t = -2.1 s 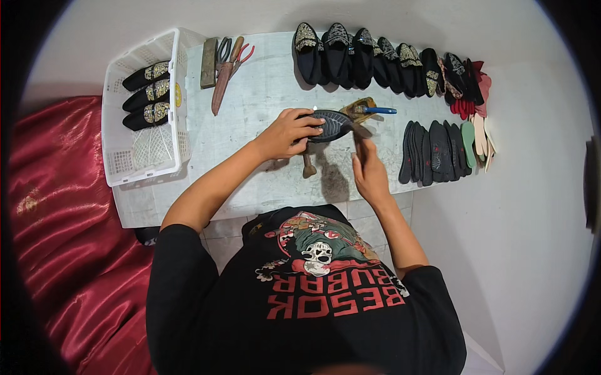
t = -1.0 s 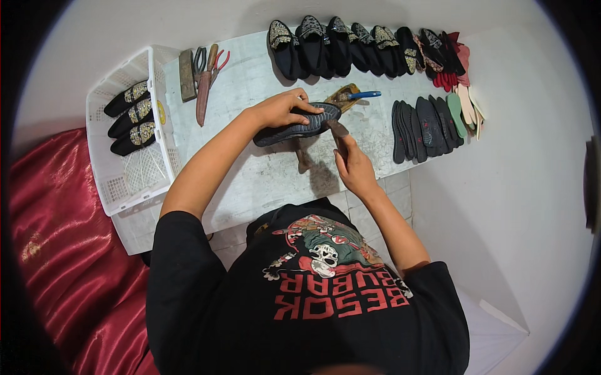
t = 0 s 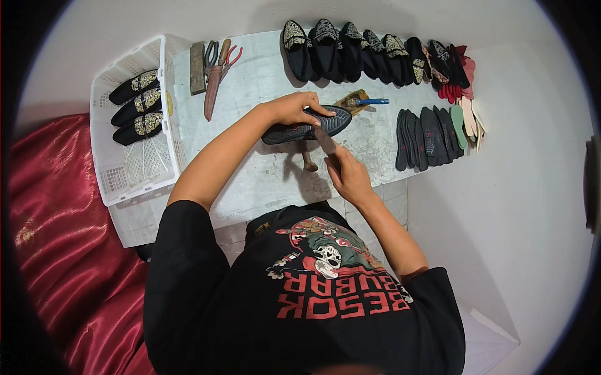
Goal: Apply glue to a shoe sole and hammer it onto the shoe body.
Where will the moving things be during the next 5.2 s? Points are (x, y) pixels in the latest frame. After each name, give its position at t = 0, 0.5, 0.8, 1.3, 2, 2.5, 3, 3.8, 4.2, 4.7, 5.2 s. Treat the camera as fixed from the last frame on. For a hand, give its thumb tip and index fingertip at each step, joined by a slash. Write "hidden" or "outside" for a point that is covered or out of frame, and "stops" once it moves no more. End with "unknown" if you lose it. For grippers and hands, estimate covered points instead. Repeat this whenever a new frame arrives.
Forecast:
wooden-handled hammer: (328, 147) (311, 153) (325, 171) (351, 163) (350, 154) stops
black loafer with gold pattern and black sole: (307, 126) (307, 124) (307, 125) (310, 122) (297, 125) (303, 123) (328, 114) (302, 88) (190, 119) (129, 146) (156, 148)
left hand: (316, 126)/(333, 114) (316, 127)/(333, 115) (316, 127)/(332, 114) (314, 124)/(330, 113) (268, 165)/(250, 139) (268, 148)/(268, 127) (294, 127)/(292, 108) (253, 88)/(251, 98) (131, 133)/(150, 142) (94, 148)/(107, 158) (132, 146)/(134, 163)
right hand: (329, 164)/(330, 137) (319, 169)/(315, 143) (328, 183)/(326, 159) (350, 176)/(355, 164) (355, 134)/(355, 111) (346, 127)/(337, 114) (371, 122)/(365, 107) (353, 73)/(346, 82) (237, 89)/(232, 95) (149, 124)/(144, 125) (172, 130)/(171, 130)

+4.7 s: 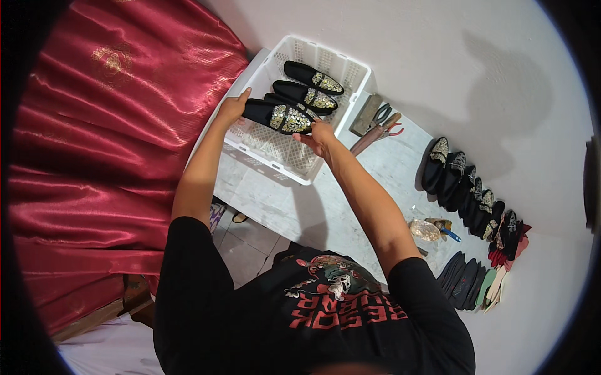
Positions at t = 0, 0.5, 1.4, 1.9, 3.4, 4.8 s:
black loafer with gold pattern and black sole: (278, 116) (287, 137) (286, 136) (285, 131) stops
black patterned loafer with cream underside: (435, 163) (435, 163) (435, 163) (435, 163) (435, 163) (439, 199)
left hand: (251, 87)/(249, 104) (273, 117)/(258, 127) (269, 115)/(267, 107) (255, 115)/(260, 101) (397, 190)/(399, 191) (412, 182)/(423, 188)
right hand: (310, 121)/(303, 116) (309, 137)/(307, 135) (304, 146)/(312, 142) (306, 154)/(310, 137) (438, 225)/(437, 220) (476, 216)/(461, 201)

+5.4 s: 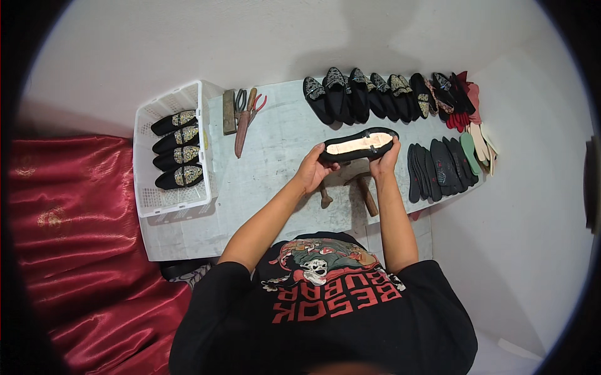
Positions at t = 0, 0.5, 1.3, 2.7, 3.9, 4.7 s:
black patterned loafer with cream underside: (359, 144) (339, 151) (319, 157) stops
black rubber sole: (414, 172) (414, 172) (414, 172) (413, 169) (396, 179) (362, 181)
left hand: (321, 142)/(335, 145) (304, 149)/(309, 151) (278, 154)/(284, 155) (390, 182)/(392, 182) (383, 159)/(400, 166) (352, 167)/(369, 173)
right hand: (394, 137)/(381, 130) (373, 144)/(364, 143) (344, 152)/(348, 141) (412, 186)/(415, 182) (403, 183)/(400, 182) (382, 137)/(375, 139)

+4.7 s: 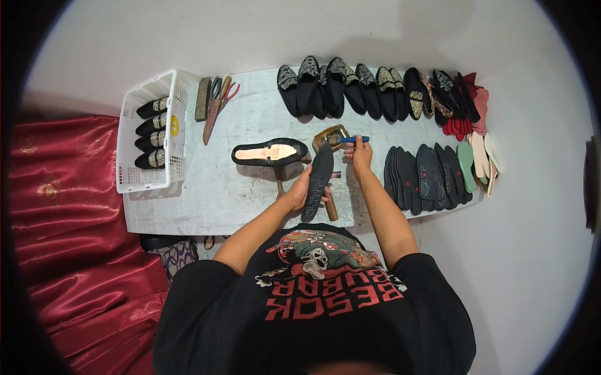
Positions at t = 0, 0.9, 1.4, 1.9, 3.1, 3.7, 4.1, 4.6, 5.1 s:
black rubber sole: (318, 182) (334, 180) (352, 168) (350, 166) (352, 159) (351, 166) (355, 172) (348, 176) (319, 185)
blue-handled glue brush: (350, 140) (376, 135) (370, 149) (364, 151) (366, 147) (379, 142) (396, 148) (395, 132) (352, 138)
left hand: (312, 165)/(332, 174) (323, 165)/(343, 166) (334, 146)/(354, 152) (336, 149)/(356, 154) (333, 145)/(354, 149) (335, 150)/(357, 158) (338, 154)/(359, 163) (328, 157)/(349, 165) (303, 171)/(321, 175)
right hand: (359, 135)/(353, 136) (385, 137)/(380, 135) (369, 153)/(371, 144) (366, 154)/(369, 146) (365, 150)/(368, 144) (378, 142)/(382, 136) (395, 146)/(399, 144) (396, 129)/(397, 128) (351, 137)/(355, 135)

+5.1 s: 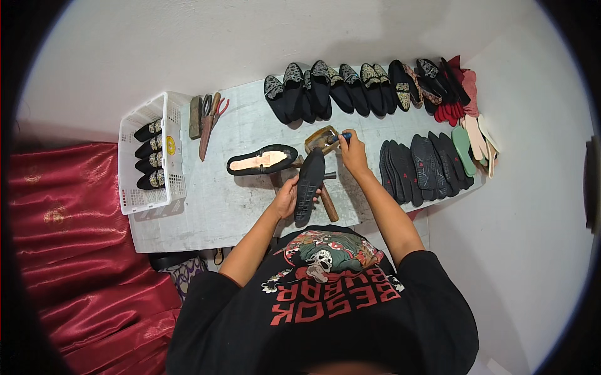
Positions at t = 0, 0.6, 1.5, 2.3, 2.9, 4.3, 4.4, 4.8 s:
black rubber sole: (310, 186) (320, 176) (325, 169) (332, 173) (338, 178) (340, 169) stops
blue-handled glue brush: (340, 137) (363, 130) (361, 158) (370, 159) (369, 150) (359, 155) (350, 165) (354, 158)
left hand: (297, 175)/(316, 177) (307, 164)/(327, 167) (309, 154)/(332, 156) (317, 156)/(340, 162) (325, 161)/(348, 167) (324, 158)/(347, 160) stops
right hand: (340, 136)/(344, 134) (372, 126)/(370, 126) (365, 157)/(370, 152) (372, 165)/(376, 158) (369, 151)/(375, 145) (359, 159)/(365, 151) (350, 167)/(357, 158) (357, 161)/(363, 153)

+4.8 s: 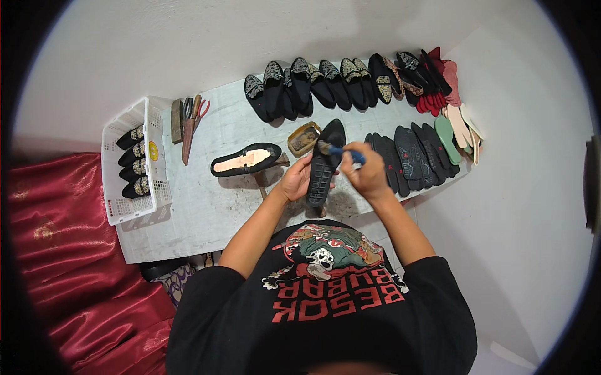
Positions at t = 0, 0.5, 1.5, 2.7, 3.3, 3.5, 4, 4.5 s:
black rubber sole: (325, 163) (326, 163) (325, 155) (315, 158) (298, 183) (297, 185) (307, 165) (330, 121)
blue-handled glue brush: (340, 152) (362, 138) (341, 147) (326, 157) (328, 134) (321, 133) (354, 117) (341, 142)
left hand: (308, 153)/(330, 154) (310, 152)/(332, 153) (305, 145)/(328, 144) (296, 152)/(313, 141) (285, 181)/(295, 167) (289, 181)/(296, 169) (292, 159)/(313, 163) (304, 113)/(332, 116)
right hand: (343, 154)/(348, 146) (363, 140)/(369, 134) (344, 147)/(350, 143) (327, 158)/(332, 151) (331, 132)/(334, 130) (321, 131)/(326, 129) (370, 112)/(364, 113) (343, 148)/(348, 138)

